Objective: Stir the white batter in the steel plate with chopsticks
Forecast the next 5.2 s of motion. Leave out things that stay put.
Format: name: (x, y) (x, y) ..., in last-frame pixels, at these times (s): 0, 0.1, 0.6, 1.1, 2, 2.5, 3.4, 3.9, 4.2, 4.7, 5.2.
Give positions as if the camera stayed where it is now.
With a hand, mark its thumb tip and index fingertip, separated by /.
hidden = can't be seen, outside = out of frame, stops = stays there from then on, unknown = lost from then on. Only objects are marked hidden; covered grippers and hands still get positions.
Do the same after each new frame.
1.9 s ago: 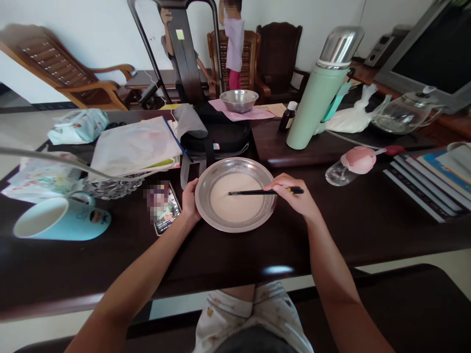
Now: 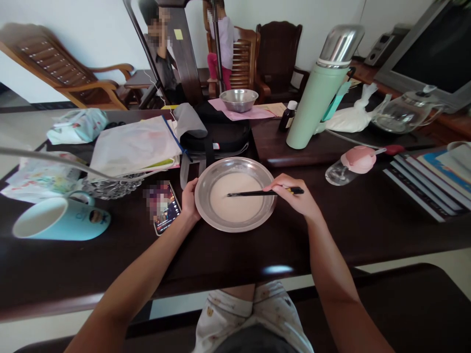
pair of black chopsticks: (266, 193) (274, 192) (270, 198) (264, 194) (275, 196) (266, 199) (268, 193) (273, 197) (272, 193) (270, 199) (263, 197)

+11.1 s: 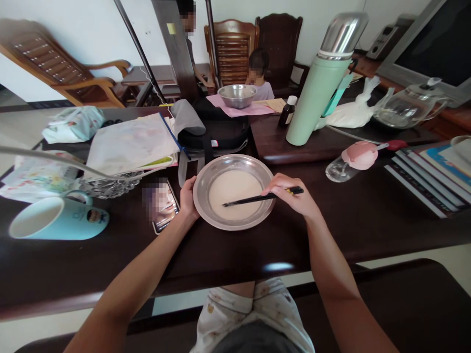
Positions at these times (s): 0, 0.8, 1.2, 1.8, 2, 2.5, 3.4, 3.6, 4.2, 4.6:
pair of black chopsticks: (263, 197) (264, 192) (265, 191) (269, 197) (268, 191) (274, 195) (263, 197) (273, 191) (264, 197) (262, 195)
right hand: (272, 187)/(263, 197) (271, 187)/(263, 194) (272, 185)/(265, 193) (276, 183)/(266, 195) (275, 183)/(266, 191) (279, 180)/(269, 192) (271, 187)/(264, 196) (278, 179)/(269, 189) (273, 184)/(265, 194) (271, 187)/(263, 194)

